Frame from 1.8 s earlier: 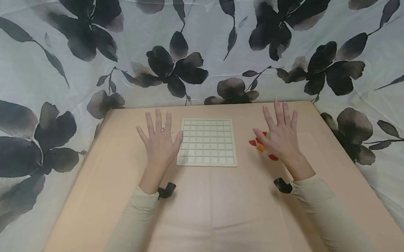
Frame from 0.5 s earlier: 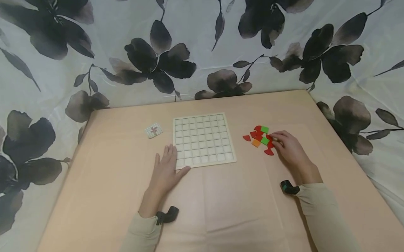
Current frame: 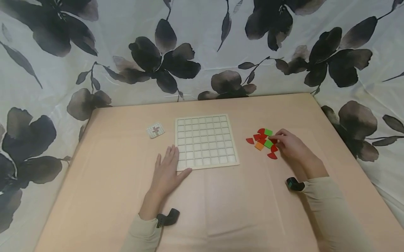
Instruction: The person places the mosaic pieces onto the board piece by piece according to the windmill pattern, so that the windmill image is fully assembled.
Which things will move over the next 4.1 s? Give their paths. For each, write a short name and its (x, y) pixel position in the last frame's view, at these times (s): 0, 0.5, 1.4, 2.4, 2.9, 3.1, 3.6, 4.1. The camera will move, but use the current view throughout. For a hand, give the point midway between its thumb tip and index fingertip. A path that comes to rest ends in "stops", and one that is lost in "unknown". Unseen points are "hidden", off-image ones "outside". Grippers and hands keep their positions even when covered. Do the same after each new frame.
red quarter-circle tile: (273, 140) (275, 140) (267, 128) (235, 126) (221, 123) (215, 122) (205, 123) (203, 126)
right hand: (274, 142) (275, 143) (265, 129) (234, 124) (219, 122) (213, 121) (203, 123) (201, 124)

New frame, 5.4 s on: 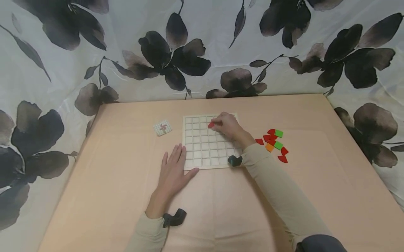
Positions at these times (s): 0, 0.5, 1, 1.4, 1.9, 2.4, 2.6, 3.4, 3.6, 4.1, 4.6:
red quarter-circle tile: (283, 159) (283, 159) (283, 159) (284, 157) (281, 158) (267, 151) (250, 142) (214, 130) stops
right hand: (210, 124) (231, 123) (283, 147) (284, 159) (281, 160) (267, 154) (248, 145) (213, 132) (212, 132) (211, 131) (211, 129)

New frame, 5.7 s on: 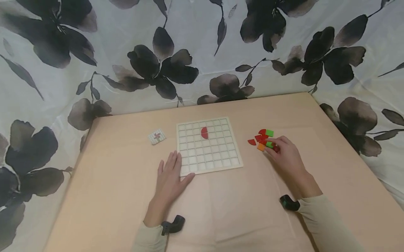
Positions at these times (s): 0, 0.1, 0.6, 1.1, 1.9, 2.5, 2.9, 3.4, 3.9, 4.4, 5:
red quarter-circle tile: (276, 148) (276, 148) (277, 148) (265, 139) (214, 131) (212, 133) stops
right hand: (264, 146) (272, 149) (277, 152) (263, 140) (210, 131) (208, 134) (209, 135) (209, 134) (212, 134) (221, 134) (253, 143)

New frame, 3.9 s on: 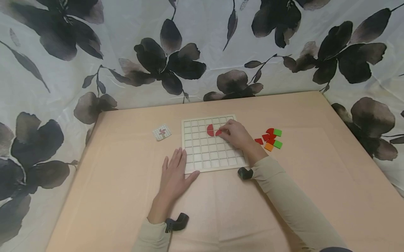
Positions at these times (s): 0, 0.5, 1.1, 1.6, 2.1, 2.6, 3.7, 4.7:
red quarter-circle tile: (259, 141) (259, 141) (259, 141) (259, 141) (256, 141) (253, 141) (247, 132) (225, 131)
right hand: (219, 132) (228, 132) (261, 143) (256, 142) (253, 143) (251, 141) (244, 134) (224, 131)

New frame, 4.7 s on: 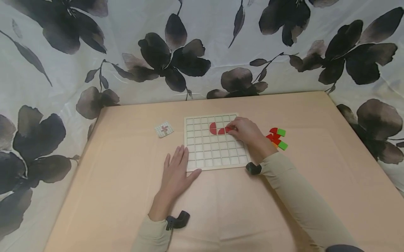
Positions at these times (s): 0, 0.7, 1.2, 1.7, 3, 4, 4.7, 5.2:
red quarter-circle tile: (269, 137) (269, 137) (269, 137) (269, 136) (209, 137) stops
right hand: (227, 130) (236, 129) (269, 137) (269, 138) (206, 139) (205, 139) (213, 138) (283, 138)

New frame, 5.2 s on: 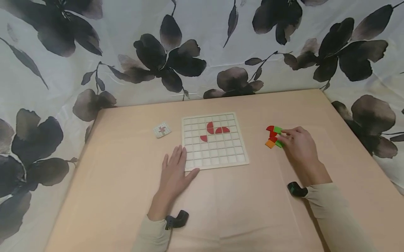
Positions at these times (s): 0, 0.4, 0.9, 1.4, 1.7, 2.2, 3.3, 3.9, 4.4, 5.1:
red quarter-circle tile: (270, 128) (270, 128) (270, 127) (236, 128) (219, 130) (210, 137) stops
right hand: (279, 136) (272, 129) (268, 127) (233, 128) (215, 133) (209, 136) (207, 138) (204, 140) (204, 138) (217, 143)

